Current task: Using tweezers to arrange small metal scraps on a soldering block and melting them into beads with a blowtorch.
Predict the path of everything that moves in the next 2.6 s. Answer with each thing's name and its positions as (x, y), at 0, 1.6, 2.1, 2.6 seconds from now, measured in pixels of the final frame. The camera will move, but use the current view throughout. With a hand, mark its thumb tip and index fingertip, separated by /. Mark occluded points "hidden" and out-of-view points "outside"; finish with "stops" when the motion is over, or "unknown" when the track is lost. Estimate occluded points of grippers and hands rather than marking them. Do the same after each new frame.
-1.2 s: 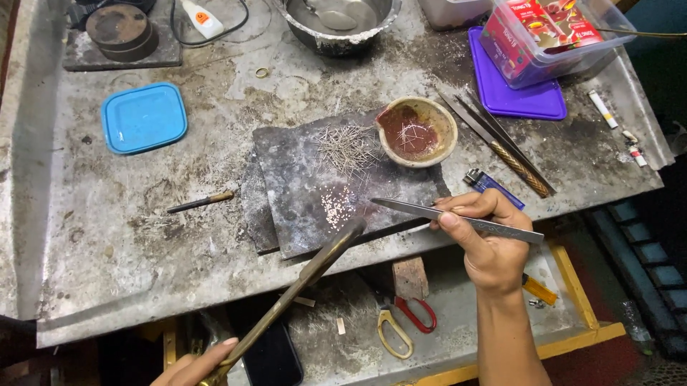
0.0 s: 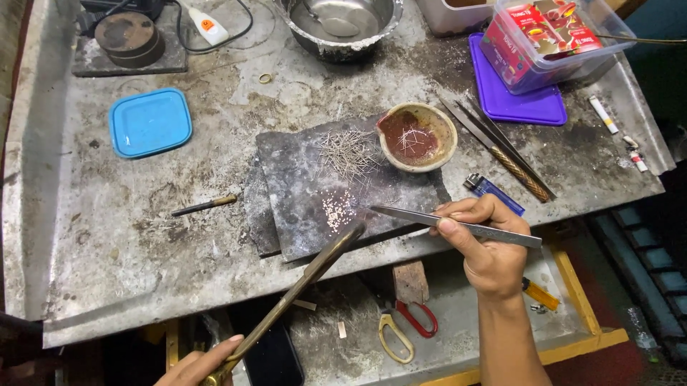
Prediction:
brass blowtorch: (291, 295) (288, 301) (272, 293) (259, 285)
long steel tweezers: (456, 225) (453, 227) (457, 226) (516, 171)
right hand: (444, 222)/(460, 225) (441, 223)/(457, 226) (444, 222)/(462, 225) (507, 158)/(520, 175)

